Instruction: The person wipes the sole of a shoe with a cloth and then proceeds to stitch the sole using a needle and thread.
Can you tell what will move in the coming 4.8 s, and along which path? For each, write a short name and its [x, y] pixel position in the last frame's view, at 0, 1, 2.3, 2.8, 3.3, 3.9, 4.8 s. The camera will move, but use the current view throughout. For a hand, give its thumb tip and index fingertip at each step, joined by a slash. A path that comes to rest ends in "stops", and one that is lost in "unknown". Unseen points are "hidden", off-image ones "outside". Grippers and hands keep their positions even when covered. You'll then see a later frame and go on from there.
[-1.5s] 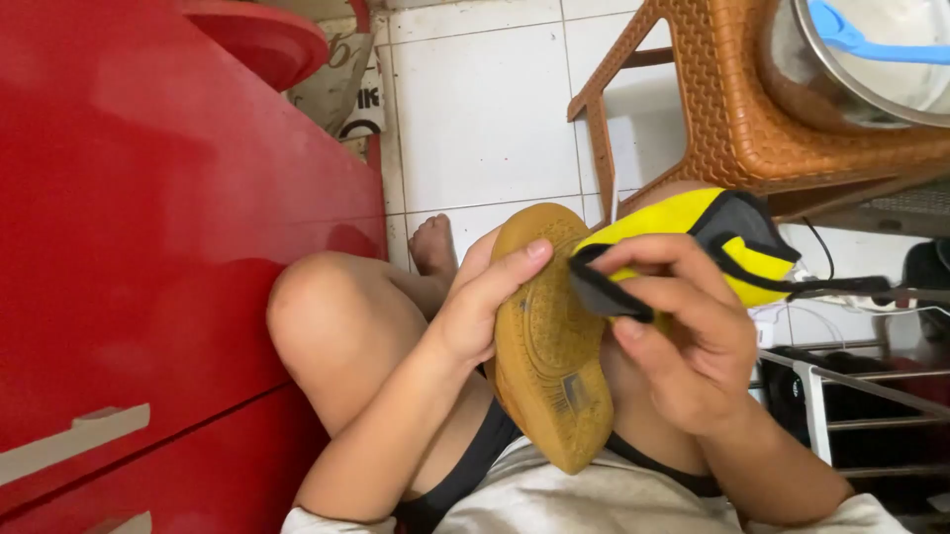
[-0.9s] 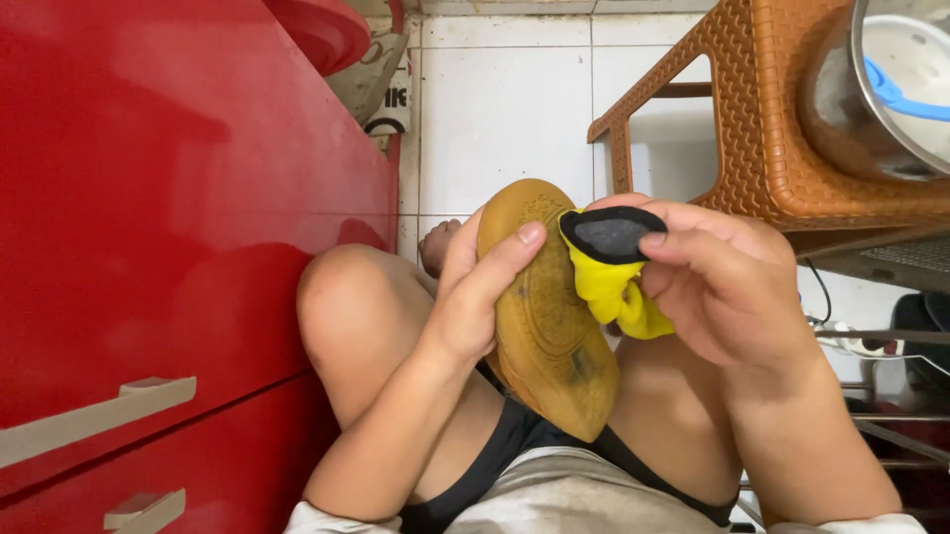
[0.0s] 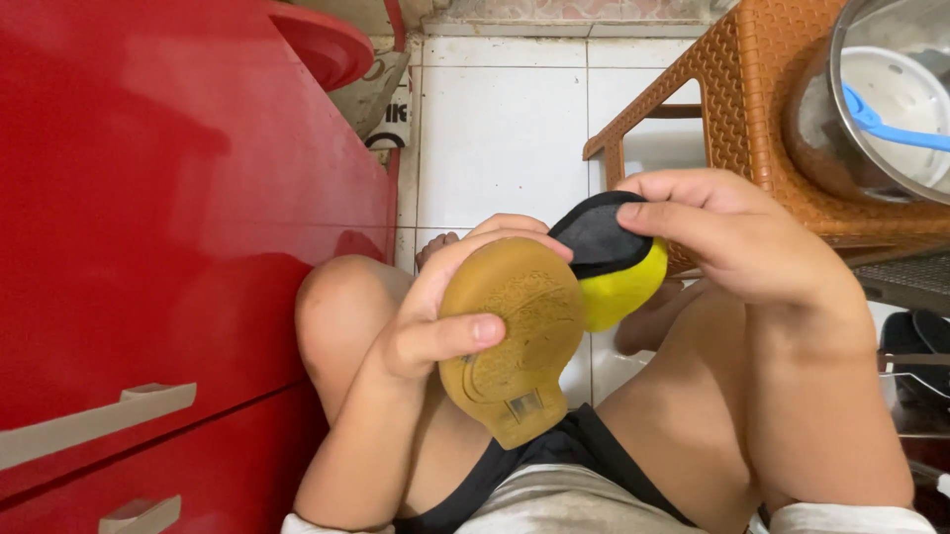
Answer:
shoe with mustard-yellow sole: [511, 338] [536, 339] [538, 392] [548, 388] stops
yellow and gray cloth: [612, 258] [608, 227] [566, 263] [558, 270] [566, 269] stops
left hand: [492, 333]/[555, 257] [500, 253]/[547, 223] [543, 234]/[569, 265] [538, 223]/[584, 269] [537, 231]/[571, 280] [530, 227]/[569, 286] [529, 224]/[596, 271]
right hand: [621, 213]/[593, 234] [635, 186]/[565, 194] [565, 293]/[542, 296] [571, 273]/[548, 281] [552, 322]/[534, 317] [557, 295]/[546, 291] [553, 312]/[545, 303]

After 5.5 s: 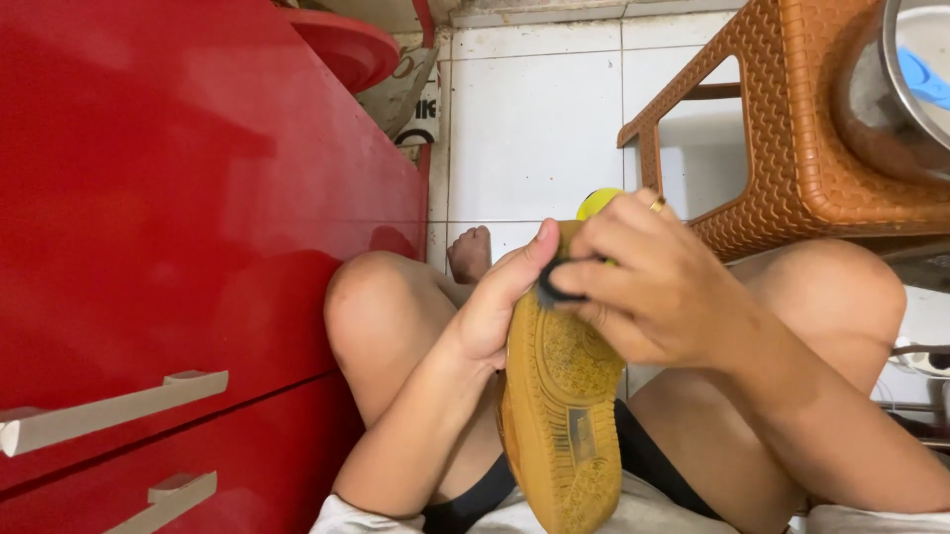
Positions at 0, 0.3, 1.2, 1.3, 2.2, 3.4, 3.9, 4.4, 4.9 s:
left hand: [551, 223]/[599, 269] [549, 226]/[603, 262] [539, 223]/[572, 278] [543, 228]/[584, 270] [547, 226]/[594, 254] [545, 229]/[582, 260] [556, 235]/[598, 257] [552, 228]/[595, 268] [548, 227]/[589, 265]
right hand: [567, 286]/[567, 287] [562, 329]/[548, 312] [572, 286]/[567, 272] [560, 326]/[549, 318] [562, 293]/[559, 278] [564, 296]/[561, 275] [568, 303]/[562, 298] [560, 308]/[556, 299] [553, 323]/[548, 309]

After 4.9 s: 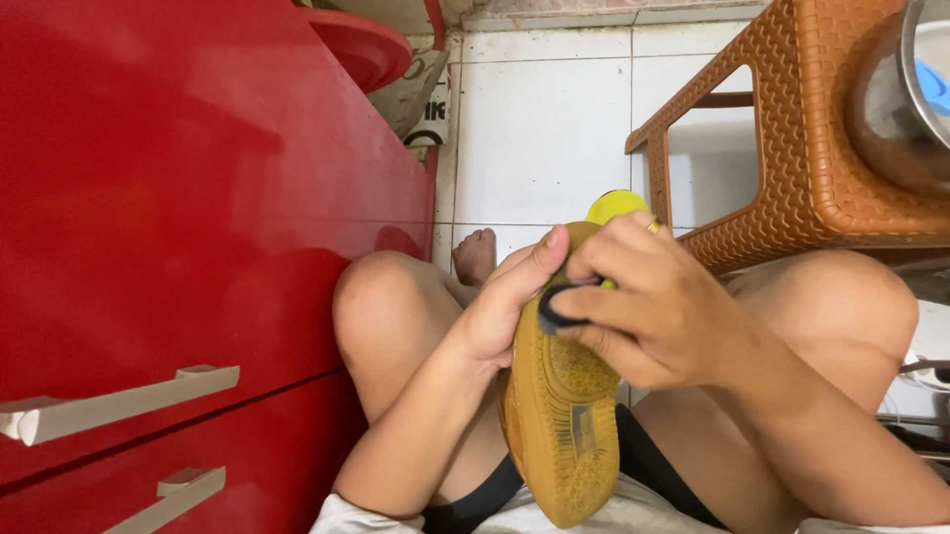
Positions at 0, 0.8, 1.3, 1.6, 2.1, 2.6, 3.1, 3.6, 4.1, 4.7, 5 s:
shoe with mustard-yellow sole: [563, 381] [564, 382] [568, 375] [570, 369] [569, 370] [561, 383] [566, 382] [568, 374] [570, 361] [554, 320] [529, 292]
yellow and gray cloth: [583, 279] [587, 273] [588, 275] [590, 275] [584, 278] [582, 284] [581, 268] [574, 261] [594, 227] [578, 183] [516, 157]
left hand: [560, 229]/[600, 268] [560, 232]/[607, 266] [550, 228]/[588, 266] [550, 227]/[574, 272] [552, 227]/[565, 276] [557, 233]/[599, 264] [558, 231]/[605, 261] [551, 222]/[587, 265] [542, 228]/[602, 240] [507, 248]/[577, 219] [459, 211]/[512, 188]
right hand: [565, 324]/[560, 310] [574, 314]/[565, 299] [571, 316]/[561, 307] [568, 318]/[562, 305] [568, 323]/[561, 309] [569, 326]/[558, 313] [575, 298]/[574, 285] [566, 289]/[568, 274] [588, 236]/[606, 221] [658, 129]/[624, 174] [608, 178]/[611, 182]

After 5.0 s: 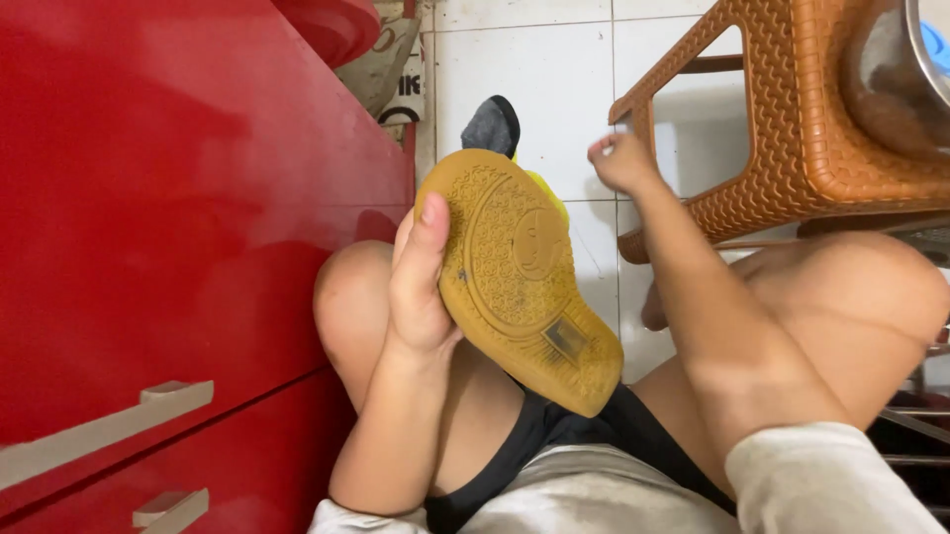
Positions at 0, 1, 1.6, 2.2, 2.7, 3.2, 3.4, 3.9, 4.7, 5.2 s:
shoe with mustard-yellow sole: [518, 282] [554, 282] [557, 312] [575, 421] [596, 415] [600, 407] [592, 394] [589, 393] [621, 395] [620, 385]
yellow and gray cloth: [497, 138] [582, 143] [654, 188] [627, 270] [670, 289] [680, 307] [684, 315] [692, 331] [707, 265] [705, 257]
thin hooked metal needle tool: hidden hidden [639, 71] [749, 53] [708, 180] [603, 197] [617, 155] [673, 191] [749, 241] outside
left hand: [439, 199]/[494, 171] [506, 184]/[547, 149] [477, 200]/[554, 189] [521, 285]/[604, 289] [556, 297]/[617, 286] [649, 277]/[699, 277] [656, 282]/[712, 295] [622, 266]/[695, 289] [588, 240]/[641, 265] [590, 238]/[639, 255]
right hand: [593, 151]/[596, 154] [555, 204]/[561, 198] [644, 88]/[648, 77] [753, 55]/[735, 33] [662, 182]/[644, 189] [565, 216]/[549, 219] [576, 161]/[556, 174] [645, 194]/[619, 199] [668, 260]/[658, 265] outside

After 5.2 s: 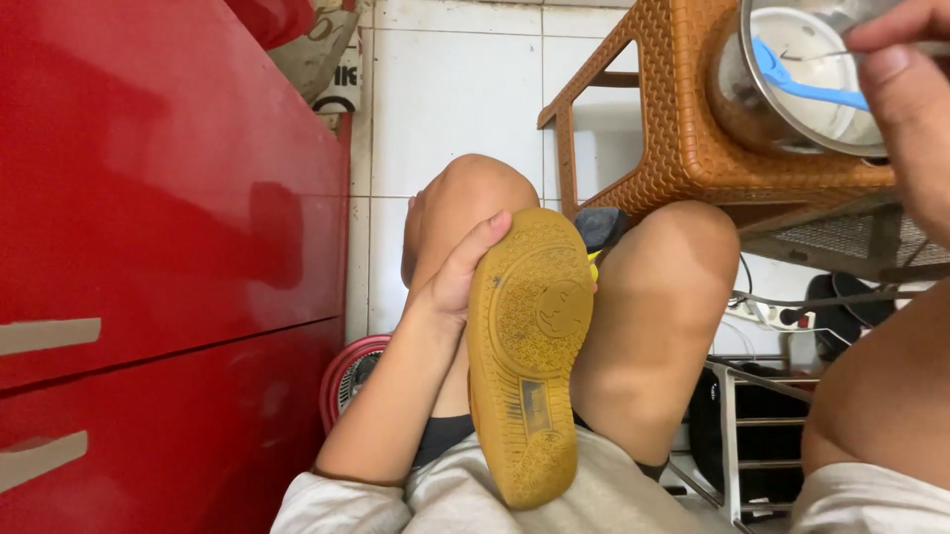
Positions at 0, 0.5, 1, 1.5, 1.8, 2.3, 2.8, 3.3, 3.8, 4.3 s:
shoe with mustard-yellow sole: [527, 353] [528, 356] [518, 362] [516, 363] [512, 363] stops
yellow and gray cloth: [598, 234] [590, 228] [572, 225] [580, 233] [576, 233] stops
thin hooked metal needle tool: [913, 49] [923, 14] [586, 261] [599, 275] [591, 270] [587, 271] [590, 265] [594, 264] [595, 263] [603, 269]
left hand: [501, 216]/[545, 234] [511, 219]/[569, 242] [491, 236]/[547, 255] [483, 244]/[531, 258] [476, 244]/[527, 257] [478, 254]/[533, 262] [487, 253]/[542, 259] stops
right hand: [882, 46]/[857, 45] [854, 20]/[834, 26] [556, 289]/[532, 281] [572, 294]/[540, 282] [576, 303]/[532, 291] [560, 308]/[517, 301] [566, 304]/[520, 303] [563, 305]/[522, 302] [559, 300]/[518, 300] [565, 295]/[521, 306]

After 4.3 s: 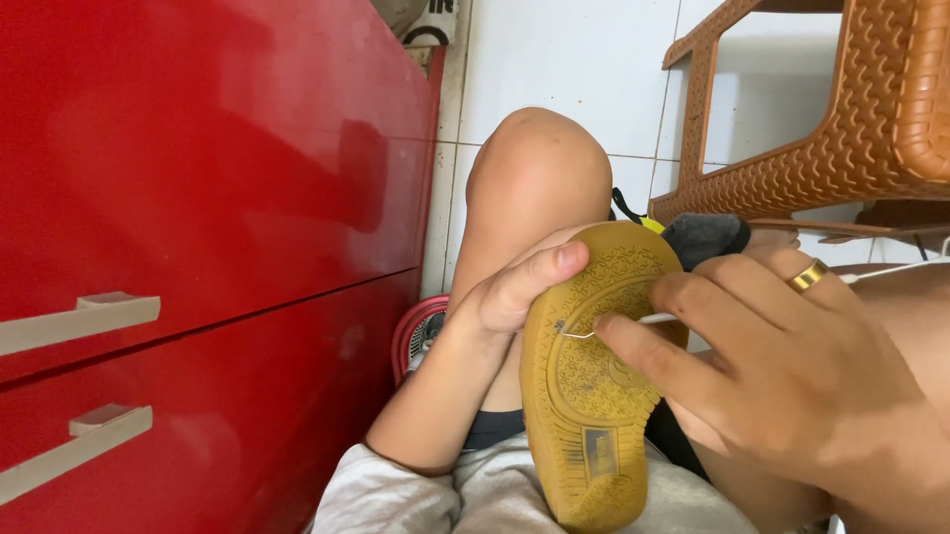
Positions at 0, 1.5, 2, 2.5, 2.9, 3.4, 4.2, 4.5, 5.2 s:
thin hooked metal needle tool: [742, 300] [757, 328] [758, 329] [757, 327] [758, 329] [762, 320] [755, 297] [752, 298] [762, 306]
right hand: [679, 324]/[615, 327] [645, 335]/[618, 329] [630, 341]/[615, 333] [639, 336]/[624, 335] [645, 328]/[623, 336] [657, 327]/[626, 328] [659, 321]/[620, 320] [664, 323]/[615, 322] [672, 336]/[621, 315]

